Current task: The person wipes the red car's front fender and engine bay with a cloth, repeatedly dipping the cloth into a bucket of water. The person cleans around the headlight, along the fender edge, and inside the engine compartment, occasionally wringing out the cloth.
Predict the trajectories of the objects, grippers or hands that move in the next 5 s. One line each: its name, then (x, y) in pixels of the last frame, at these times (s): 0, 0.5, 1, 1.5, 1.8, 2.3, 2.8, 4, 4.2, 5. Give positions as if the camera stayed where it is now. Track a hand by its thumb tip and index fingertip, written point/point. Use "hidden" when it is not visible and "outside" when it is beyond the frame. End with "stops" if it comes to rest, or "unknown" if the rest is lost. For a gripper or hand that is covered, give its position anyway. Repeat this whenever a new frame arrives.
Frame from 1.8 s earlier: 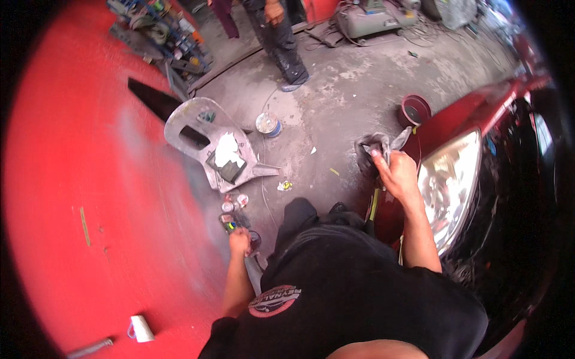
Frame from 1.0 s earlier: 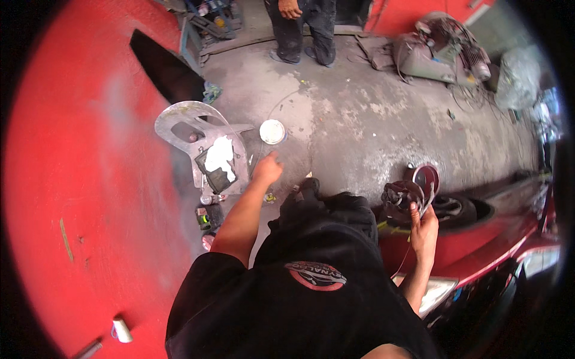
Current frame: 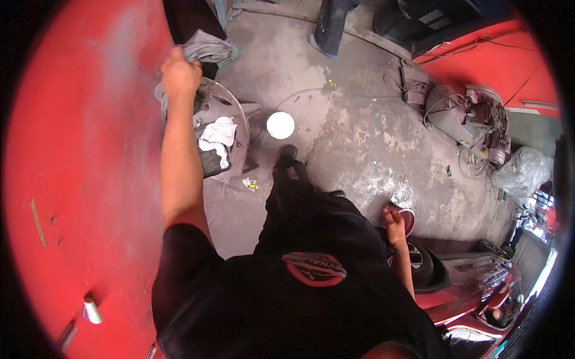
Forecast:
gray rag: (207, 48) (205, 89) (205, 89) (205, 89) hidden hidden hidden hidden hidden hidden
white cloth: (217, 138) (220, 141) (237, 141) (383, 203) (412, 260) (426, 285) (439, 311) (449, 303) stops
left hand: (195, 62)/(182, 49) (218, 151)/(214, 147) (240, 155)/(242, 159) (386, 206)/(399, 194) (410, 263)/(431, 250) (418, 280)/(426, 280) (443, 321)/(444, 313) (439, 309)/(443, 307) (442, 308)/(445, 308) (438, 313)/(439, 312)
right hand: (385, 211)/(384, 210) (378, 243)/(380, 243) (366, 195)/(369, 190) (387, 199)/(377, 192) (436, 258)/(430, 244) (428, 297)/(432, 287) (435, 328)/(435, 328) (405, 344)/(404, 342) (403, 345)/(402, 343) (407, 342)/(405, 340)

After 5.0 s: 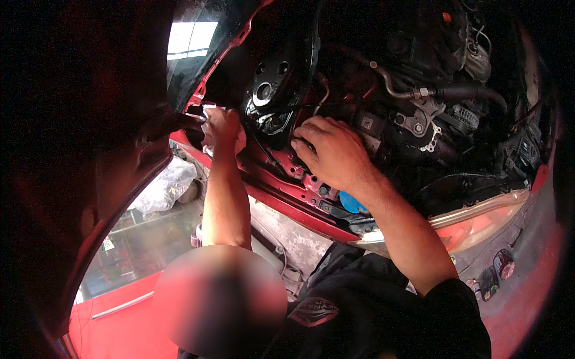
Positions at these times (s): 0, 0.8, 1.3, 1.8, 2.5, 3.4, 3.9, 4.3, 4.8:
white cloth: (218, 128) (199, 151) (216, 130) (218, 149) (245, 150) (239, 142) (434, 71) (300, 112) (309, 131)
left hand: (230, 121)/(228, 118) (194, 155)/(190, 142) (234, 125)/(228, 122) (199, 149)/(200, 144) (267, 152)/(253, 148) (226, 116)/(219, 110) (274, 99)/(266, 77) (228, 133)/(222, 130) (230, 143)/(225, 141)
right hand: (298, 143)/(302, 136) (303, 135)/(306, 130) (311, 137)/(313, 132) (307, 134)/(310, 128) (315, 127)/(316, 123) (308, 125)/(308, 118) (480, 68)/(463, 46) (302, 128)/(299, 114) (289, 159)/(277, 138)

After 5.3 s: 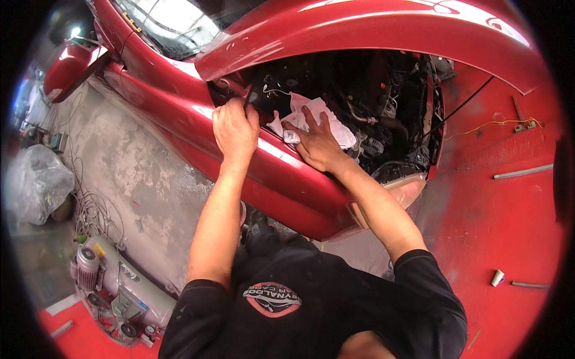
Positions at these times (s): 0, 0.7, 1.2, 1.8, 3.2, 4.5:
white cloth: (312, 123) (290, 119) (294, 122) (317, 125) (285, 105) (395, 106)
right hand: (299, 144)/(288, 124) (278, 150)/(268, 131) (291, 150)/(284, 127) (321, 141)/(322, 136) (278, 124)/(260, 110) (348, 68)/(343, 60)

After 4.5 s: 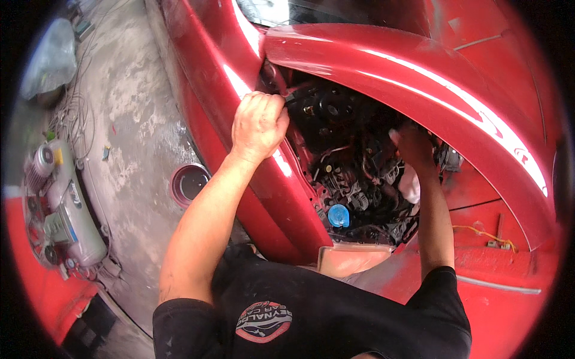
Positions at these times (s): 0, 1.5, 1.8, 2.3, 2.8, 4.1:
white cloth: (409, 182) (360, 134) (335, 124) (364, 117) (322, 162) (358, 213)
left hand: (282, 111)/(280, 104) (278, 108)/(278, 101) (278, 108)/(279, 101) (276, 108)/(277, 100) (281, 108)/(283, 92) (357, 216)/(352, 202)
right hand: (389, 127)/(389, 116) (363, 145)/(363, 139) (321, 139)/(334, 120) (356, 97)/(360, 90) (344, 187)/(332, 177) (372, 256)/(378, 248)

